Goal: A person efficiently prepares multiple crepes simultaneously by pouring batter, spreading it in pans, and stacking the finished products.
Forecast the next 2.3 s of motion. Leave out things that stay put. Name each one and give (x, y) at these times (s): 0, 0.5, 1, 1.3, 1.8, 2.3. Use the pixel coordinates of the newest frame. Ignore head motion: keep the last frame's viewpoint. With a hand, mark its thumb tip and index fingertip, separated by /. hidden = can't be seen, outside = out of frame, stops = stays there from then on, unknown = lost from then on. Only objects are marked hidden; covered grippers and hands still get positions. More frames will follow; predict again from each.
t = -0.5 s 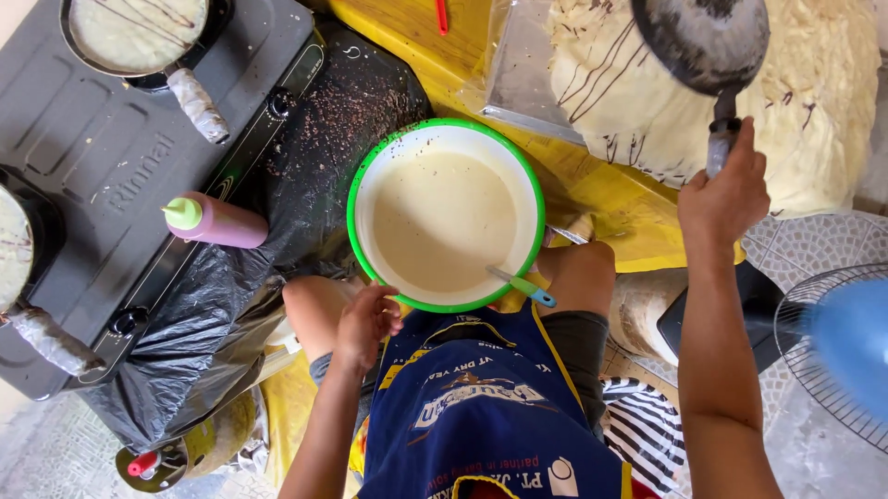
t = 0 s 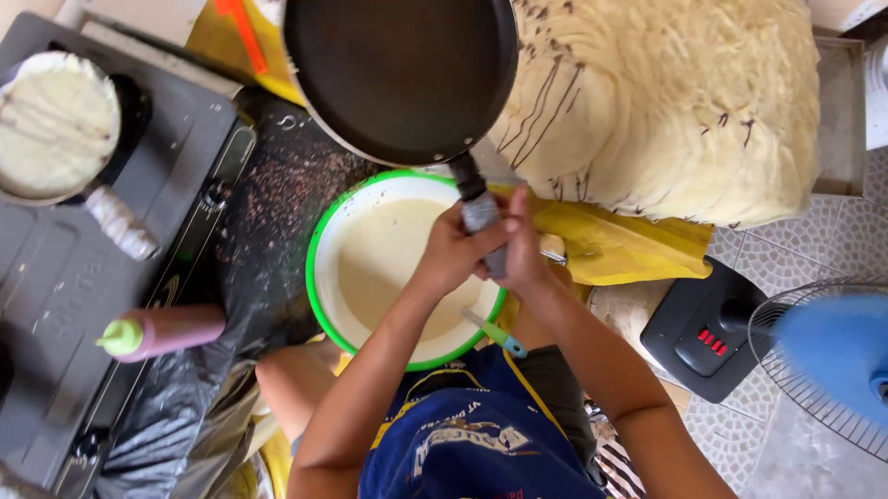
black frying pan with wrapped handle: (402, 72) outside outside (540, 7) outside hidden
crepe with chocolate stripes: (547, 114) (550, 119) (533, 143) (520, 209) (537, 145) outside
left hand: (517, 226)/(504, 209) (531, 105)/(505, 80) (509, 123)/(507, 108) (505, 166)/(503, 152) (516, 127)/(506, 116) outside
right hand: (530, 191)/(463, 220) (577, 90)/(593, 75) (558, 143)/(554, 133) (570, 182)/(567, 162) (571, 117)/(565, 106) outside

